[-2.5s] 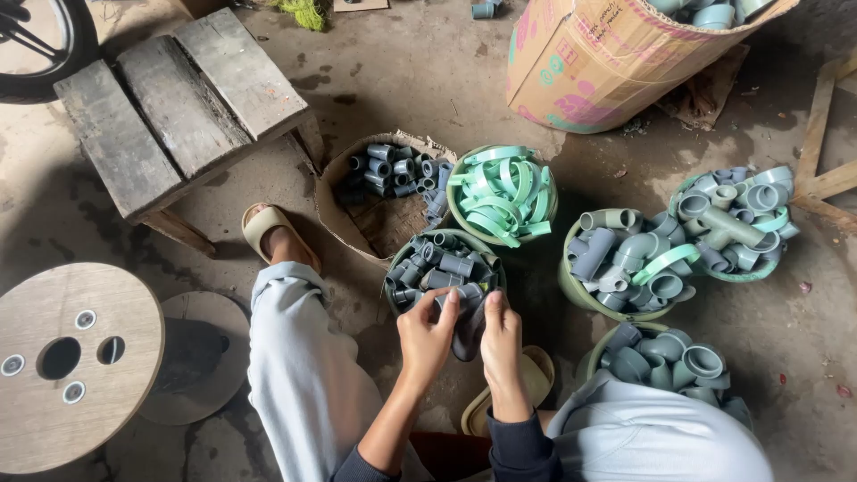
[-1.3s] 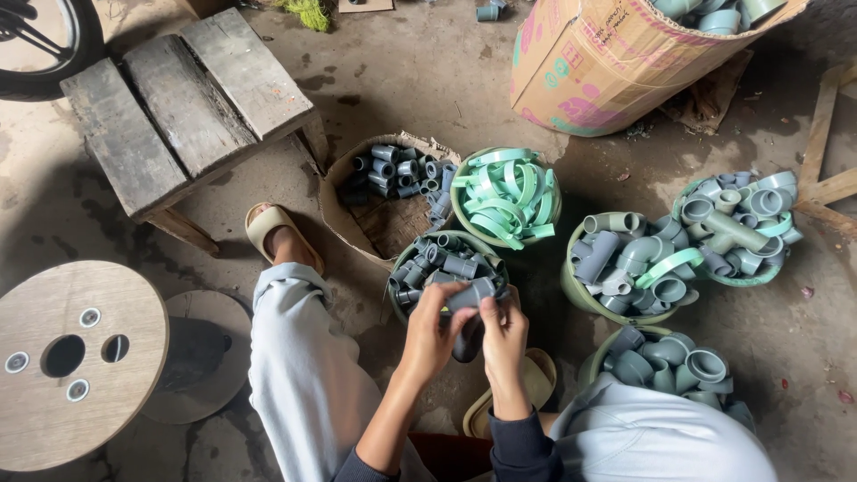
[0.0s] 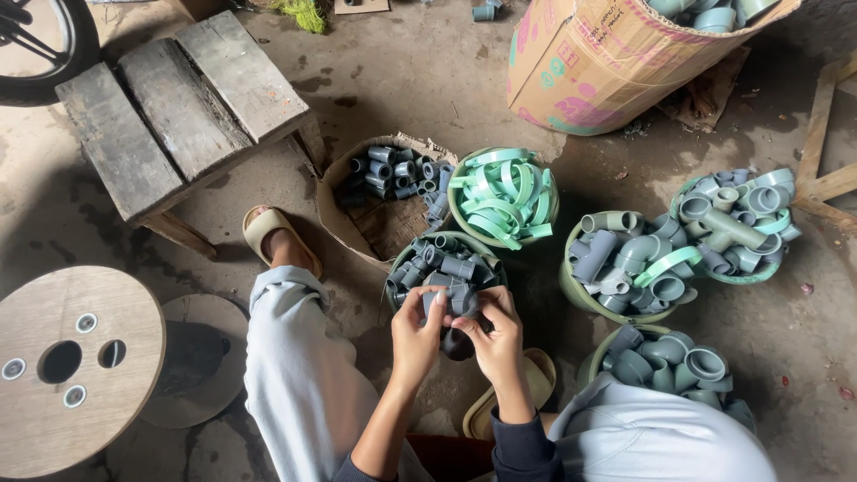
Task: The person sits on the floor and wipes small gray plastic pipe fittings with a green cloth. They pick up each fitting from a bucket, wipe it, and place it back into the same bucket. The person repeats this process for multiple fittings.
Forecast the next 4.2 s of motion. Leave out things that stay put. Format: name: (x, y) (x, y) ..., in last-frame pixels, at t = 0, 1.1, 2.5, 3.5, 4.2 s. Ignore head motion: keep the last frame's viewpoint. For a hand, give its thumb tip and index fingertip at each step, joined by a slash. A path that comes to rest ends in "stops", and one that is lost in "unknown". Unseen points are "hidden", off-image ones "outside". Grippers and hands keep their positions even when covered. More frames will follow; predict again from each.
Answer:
green and dark gray cloth: (461, 335) (476, 337) (456, 315) (438, 337) (442, 329)
gray pipe fitting: (451, 301) (477, 310) (436, 306) (429, 310) (450, 295)
left hand: (441, 296)/(446, 288) (478, 327)/(481, 301) (409, 296)/(442, 290) (396, 286)/(425, 298) (426, 295)/(427, 280)
right hand: (449, 317)/(466, 317) (510, 288)/(481, 291) (450, 320)/(450, 308) (432, 328)/(434, 327) (451, 315)/(460, 304)

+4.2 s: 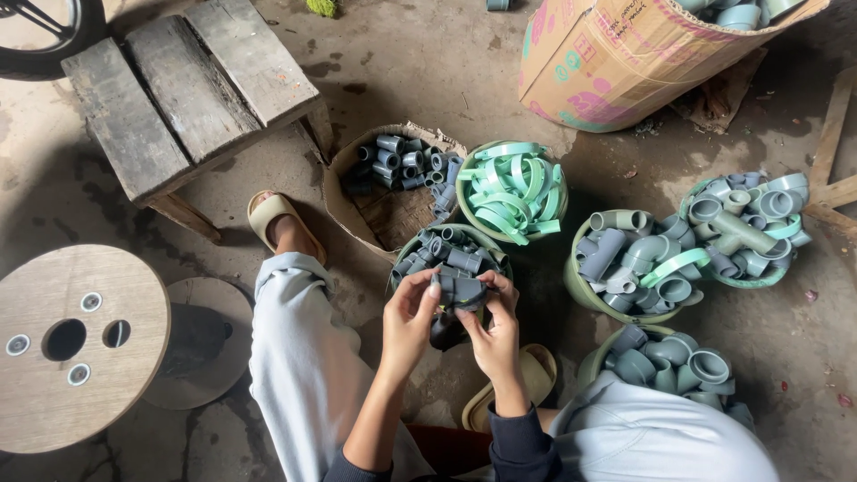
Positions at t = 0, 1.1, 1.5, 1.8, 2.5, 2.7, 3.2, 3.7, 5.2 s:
green and dark gray cloth: (450, 321) (483, 321) (463, 329) (470, 325) (466, 324) (473, 324) (466, 322) (471, 324) (456, 330)
gray pipe fitting: (459, 288) (483, 302) (466, 293) (477, 300) (462, 297) (484, 303) (462, 295) (489, 308) (464, 301)
left hand: (436, 286)/(437, 271) (481, 321)/(488, 303) (440, 289)/(450, 278) (456, 311)/(464, 277) (445, 293)/(449, 279) (475, 314)/(469, 287) (434, 289)/(447, 274) (489, 338)/(498, 317) (443, 289)/(451, 312)
right hand: (459, 307)/(469, 297) (503, 294)/(496, 291) (468, 305)/(481, 305) (473, 316)/(489, 305) (464, 311)/(479, 309) (481, 304)/(496, 302) (473, 306)/(479, 307) (509, 297)/(485, 298) (455, 314)/(473, 316)

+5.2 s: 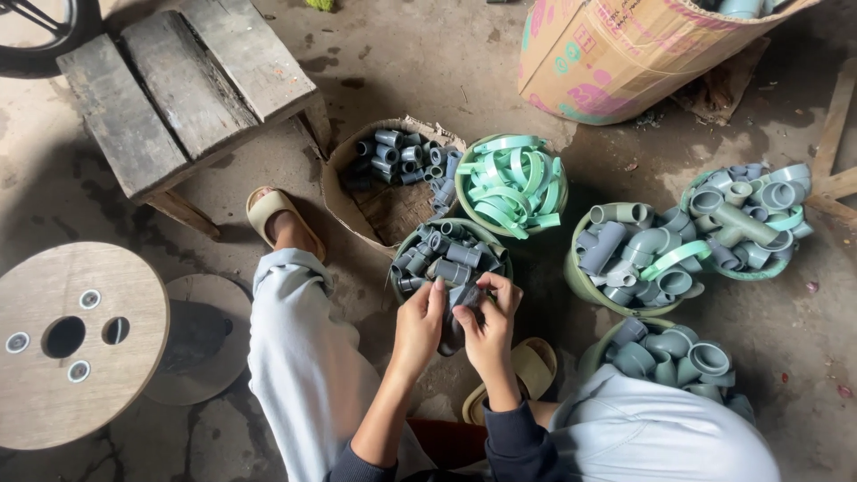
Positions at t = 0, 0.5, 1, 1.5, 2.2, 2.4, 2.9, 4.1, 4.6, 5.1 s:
green and dark gray cloth: (454, 325) (469, 321) (487, 306) (481, 287) (490, 283) (487, 269) (516, 268) (476, 286) (468, 302) (483, 297)
gray pipe fitting: (462, 296) (477, 291) (450, 261) (476, 227) (467, 234) stops
gray pipe fitting: hidden hidden hidden hidden hidden hidden (445, 192) (464, 274) (459, 279) (467, 301)
left hand: (441, 284)/(449, 308) (481, 303)/(479, 300) (432, 265)/(423, 251) (467, 219)/(464, 211) (405, 231)/(403, 229) (400, 217)/(398, 217) (452, 199)/(433, 189) (453, 288)/(455, 253) (448, 275)/(457, 281) (478, 306)/(478, 291)
right hand: (453, 309)/(471, 311) (500, 285)/(487, 287) (512, 269)/(513, 262) (486, 229)/(490, 227) (513, 249)/(522, 250) (520, 252)/(517, 239) (544, 274)/(577, 243) (473, 286)/(506, 230) (482, 298)/(486, 266) (489, 290)/(482, 260)

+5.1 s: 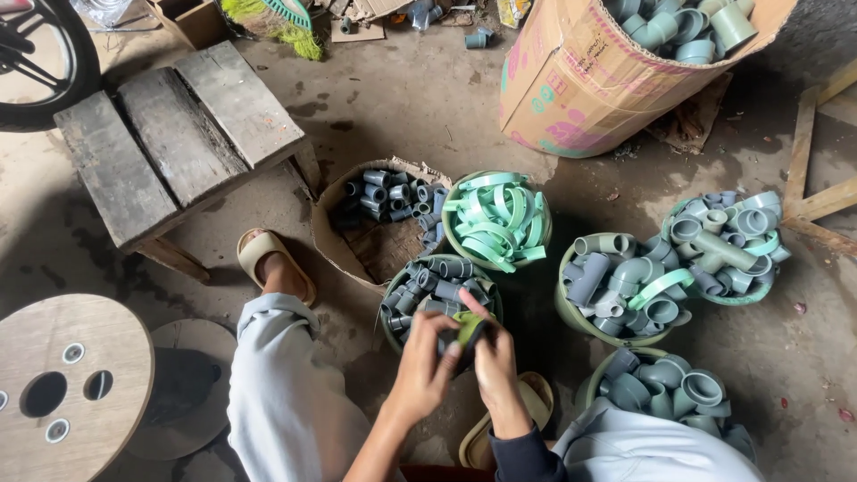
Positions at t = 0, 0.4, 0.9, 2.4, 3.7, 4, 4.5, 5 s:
green and dark gray cloth: (466, 332) (454, 341) (462, 334) (469, 332) (449, 343) (463, 339) (485, 333) (455, 346)
gray pipe fitting: (449, 337) (441, 314) (449, 329) (425, 320) (434, 317) (442, 326) (463, 336) (446, 317)
left hand: (457, 343)/(458, 328) (423, 319)/(434, 317) (470, 345)/(454, 299) (388, 319)/(413, 289) (431, 324)/(425, 312) (446, 332)/(445, 313) (473, 357)/(467, 318) (429, 320)/(430, 306)
right hand: (471, 325)/(463, 295) (458, 340)/(462, 300) (458, 322)/(465, 285) (492, 315)/(494, 290) (454, 328)/(463, 314) (473, 321)/(482, 305) (496, 315)/(498, 310) (462, 331)/(483, 312)

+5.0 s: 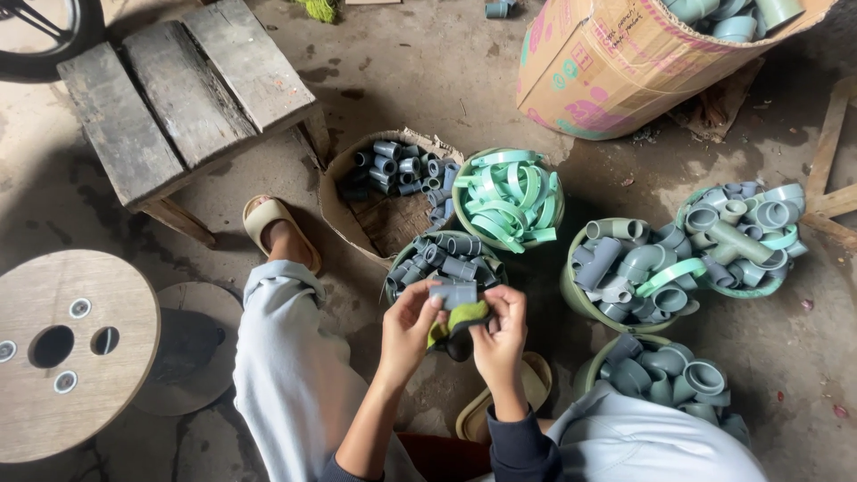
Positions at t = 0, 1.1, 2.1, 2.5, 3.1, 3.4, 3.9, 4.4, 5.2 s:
green and dark gray cloth: (462, 324) (466, 317) (443, 319) (448, 318) (472, 314) (478, 306) (466, 304) (452, 301) (477, 300)
gray pipe fitting: (455, 295) (456, 289) (432, 307) (433, 311) (458, 313) (460, 292) (450, 294) (418, 292) (473, 293)
left hand: (438, 297)/(439, 283) (448, 303)/(446, 273) (429, 288)/(454, 284) (417, 294)/(429, 277) (464, 324)/(474, 321) (454, 307)/(452, 277) (446, 304)/(443, 286) (409, 286)/(446, 282) (465, 315)/(459, 328)
right hand: (469, 309)/(492, 292) (473, 300)/(488, 275) (443, 313)/(440, 295) (463, 304)/(458, 296) (485, 297)/(469, 308) (482, 296)/(487, 290) (456, 308)/(462, 291) (433, 322)/(432, 298) (486, 287)/(488, 283)

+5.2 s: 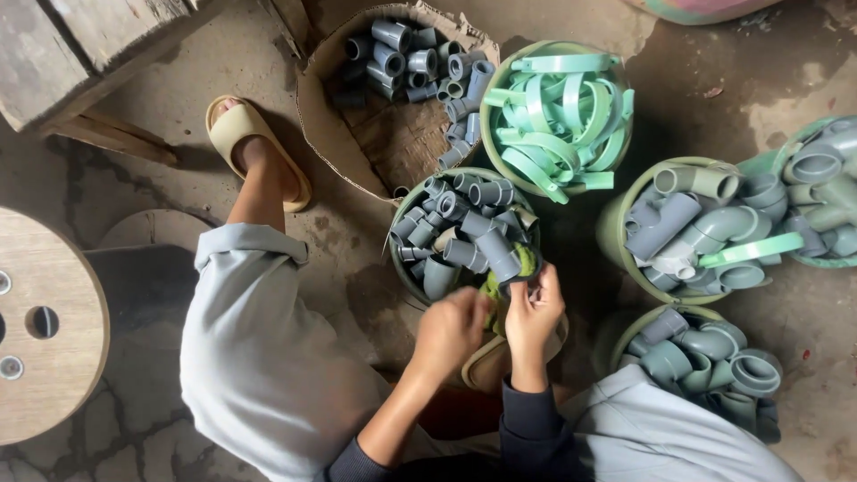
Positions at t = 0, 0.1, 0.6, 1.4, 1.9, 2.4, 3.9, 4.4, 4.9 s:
green and dark gray cloth: (506, 284) (499, 273) (485, 254) (543, 268) (548, 280) (538, 249) (480, 307) (479, 327) (508, 338)
gray pipe fitting: (498, 254) (485, 240) (466, 223) (445, 207) stops
gray pipe fitting: (348, 99) (348, 99) (348, 99) (348, 99) (346, 83) (382, 82) (455, 306) (442, 312) (487, 321)
left hand: (489, 301)/(480, 313) (461, 276)/(469, 265) (463, 242)/(449, 220) (411, 204)/(411, 189) (368, 103)/(347, 78) (393, 77)/(380, 79) (437, 313)/(460, 320) (407, 299)/(451, 298) (478, 318)/(485, 286)
right hand: (520, 268)/(523, 263) (516, 262)/(513, 261) (490, 254)/(490, 251) (551, 278)/(565, 259) (588, 264)/(594, 244) (544, 286)/(544, 262) (473, 326)/(453, 320) (459, 348)/(470, 307) (511, 328)/(501, 317)

